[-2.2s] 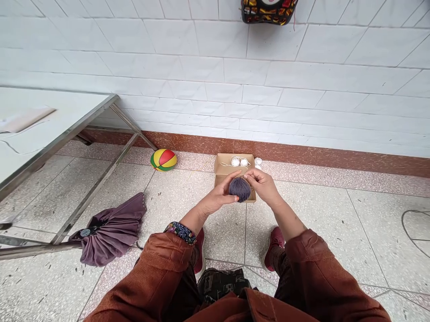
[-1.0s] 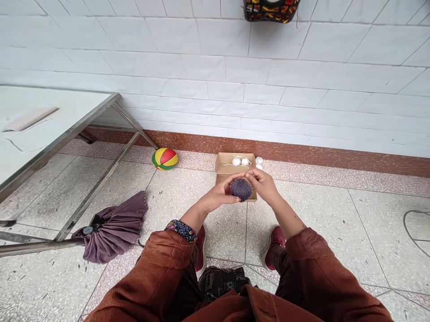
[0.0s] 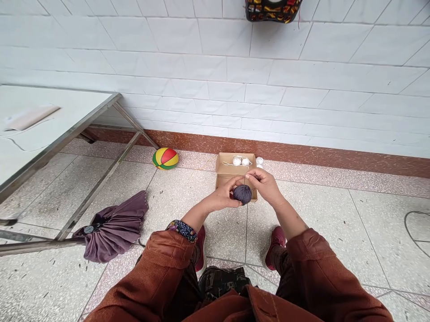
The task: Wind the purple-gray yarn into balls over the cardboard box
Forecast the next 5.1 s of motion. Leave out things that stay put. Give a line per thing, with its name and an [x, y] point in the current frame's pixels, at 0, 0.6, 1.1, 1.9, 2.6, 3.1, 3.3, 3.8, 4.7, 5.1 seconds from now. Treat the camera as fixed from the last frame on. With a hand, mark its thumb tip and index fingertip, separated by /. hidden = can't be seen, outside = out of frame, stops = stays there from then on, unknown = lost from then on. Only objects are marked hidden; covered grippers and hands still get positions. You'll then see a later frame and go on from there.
large purple-gray yarn ball: [242, 194] [226, 174] [236, 188] [237, 187] [229, 176] [241, 191] [248, 191] [250, 176] [238, 200] [226, 206]
left hand: [241, 205]/[246, 178] [231, 179]/[227, 166] [238, 197]/[242, 179] [237, 198]/[242, 177] [233, 179]/[230, 169] [244, 195]/[249, 177] [246, 192]/[252, 170] [247, 177]/[253, 163] [241, 203]/[238, 183] [228, 207]/[224, 188]
right hand: [246, 176]/[246, 178] [235, 187]/[234, 190] [242, 180]/[241, 183] [244, 177]/[244, 178] [239, 187]/[239, 190] [246, 182]/[246, 185] [254, 175]/[256, 180] [259, 181]/[254, 182] [239, 194]/[238, 197] [227, 199]/[228, 202]

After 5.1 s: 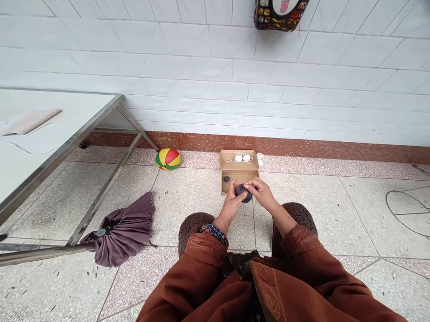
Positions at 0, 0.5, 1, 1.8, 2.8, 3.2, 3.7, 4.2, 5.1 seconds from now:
large purple-gray yarn ball: [244, 192] [249, 205] [249, 208] [247, 214] [245, 215] [255, 219] [234, 190] [228, 183] [232, 186]
left hand: [247, 192]/[239, 177] [249, 204]/[241, 186] [249, 211]/[241, 191] [251, 218]/[241, 200] [251, 219]/[237, 198] [255, 227]/[247, 198] [237, 193]/[228, 173] [228, 188]/[225, 170] [230, 190]/[228, 172]
right hand: [245, 185]/[245, 188] [249, 193]/[248, 196] [254, 207]/[252, 210] [259, 227]/[256, 228] [255, 227]/[252, 229] [255, 196]/[252, 198] [241, 205]/[238, 207] [236, 186]/[235, 190] [237, 182]/[235, 184]

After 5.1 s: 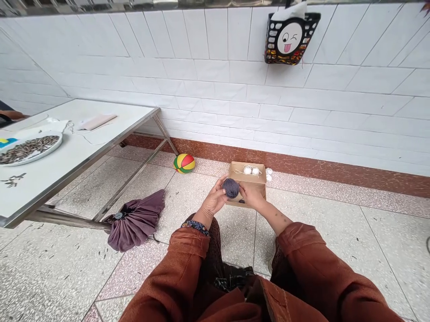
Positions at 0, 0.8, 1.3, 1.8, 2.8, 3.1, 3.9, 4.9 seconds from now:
large purple-gray yarn ball: [230, 188] [236, 195] [229, 186] [241, 200] [231, 189] [239, 198] [231, 187] [232, 188]
left hand: [227, 190]/[228, 175] [234, 198]/[236, 179] [230, 190]/[228, 176] [240, 205]/[243, 186] [236, 193]/[232, 180] [240, 201]/[242, 184] [228, 187]/[230, 177] [230, 190]/[234, 178]
right hand: [238, 188]/[236, 189] [241, 184]/[241, 188] [234, 203]/[234, 205] [249, 178]/[247, 184] [233, 203]/[235, 207] [243, 183]/[242, 186] [238, 194]/[237, 197] [240, 190]/[238, 193]

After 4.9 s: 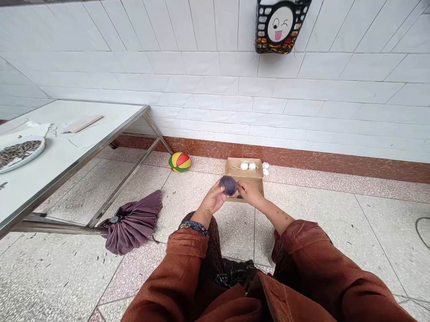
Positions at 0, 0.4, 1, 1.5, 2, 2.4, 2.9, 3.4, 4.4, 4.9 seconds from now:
large purple-gray yarn ball: [228, 185] [223, 183] [236, 197] [230, 189] [224, 184] [237, 195] [225, 183] [228, 188] [222, 182] [231, 188]
left hand: [226, 187]/[229, 175] [227, 183]/[223, 177] [234, 198]/[239, 180] [227, 192]/[233, 180] [225, 185]/[222, 177] [237, 199]/[238, 181] [222, 184]/[223, 176] [229, 192]/[228, 178] [223, 184]/[219, 176] [229, 193]/[231, 175]
right hand: [236, 186]/[235, 190] [232, 192]/[233, 195] [241, 178]/[242, 182] [237, 186]/[236, 191] [231, 197]/[233, 201] [239, 180]/[239, 184] [235, 189]/[234, 192] [236, 190]/[236, 193] [230, 201]/[231, 203] [237, 179]/[238, 184]

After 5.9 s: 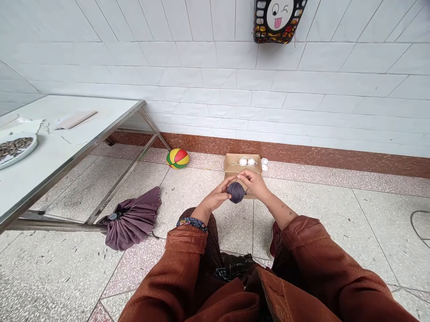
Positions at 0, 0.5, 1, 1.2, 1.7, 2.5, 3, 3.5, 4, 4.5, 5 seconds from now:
large purple-gray yarn ball: [235, 192] [217, 178] [233, 191] [228, 187] [224, 179] [230, 189] [225, 182] [223, 179] [236, 188] [223, 177] [235, 190]
left hand: [232, 197]/[237, 178] [219, 180]/[215, 168] [231, 194]/[237, 177] [225, 190]/[234, 174] [223, 180]/[226, 173] [228, 190]/[235, 173] [220, 181]/[227, 170] [226, 179]/[219, 171] [235, 195]/[236, 173] [223, 179]/[223, 173] [236, 195]/[235, 179]
right hand: [237, 176]/[237, 180] [228, 194]/[228, 197] [237, 176]/[236, 180] [236, 178]/[237, 184] [233, 185]/[232, 190] [235, 176]/[238, 182] [234, 183]/[234, 188] [230, 189]/[230, 193] [238, 176]/[239, 180] [235, 183]/[235, 186] [237, 179]/[237, 183]

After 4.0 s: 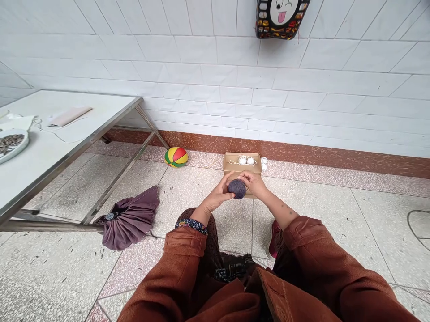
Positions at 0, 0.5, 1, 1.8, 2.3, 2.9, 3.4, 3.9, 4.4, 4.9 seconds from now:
large purple-gray yarn ball: [236, 189] [223, 177] [235, 190] [229, 183] [231, 182] [233, 187] [225, 178] [228, 182] [235, 191] [229, 182]
left hand: [236, 195]/[236, 173] [223, 179]/[223, 172] [237, 195]/[236, 179] [234, 189]/[229, 175] [231, 187]/[229, 170] [237, 194]/[233, 175] [226, 182]/[225, 167] [229, 182]/[231, 175] [233, 193]/[241, 180] [229, 186]/[231, 171]
right hand: [238, 176]/[239, 180] [235, 183]/[235, 187] [238, 179]/[237, 183] [235, 188]/[235, 192] [239, 183]/[237, 186] [237, 182]/[236, 186] [238, 182]/[238, 187] [240, 180]/[238, 183] [250, 171]/[250, 174] [239, 184]/[238, 187]

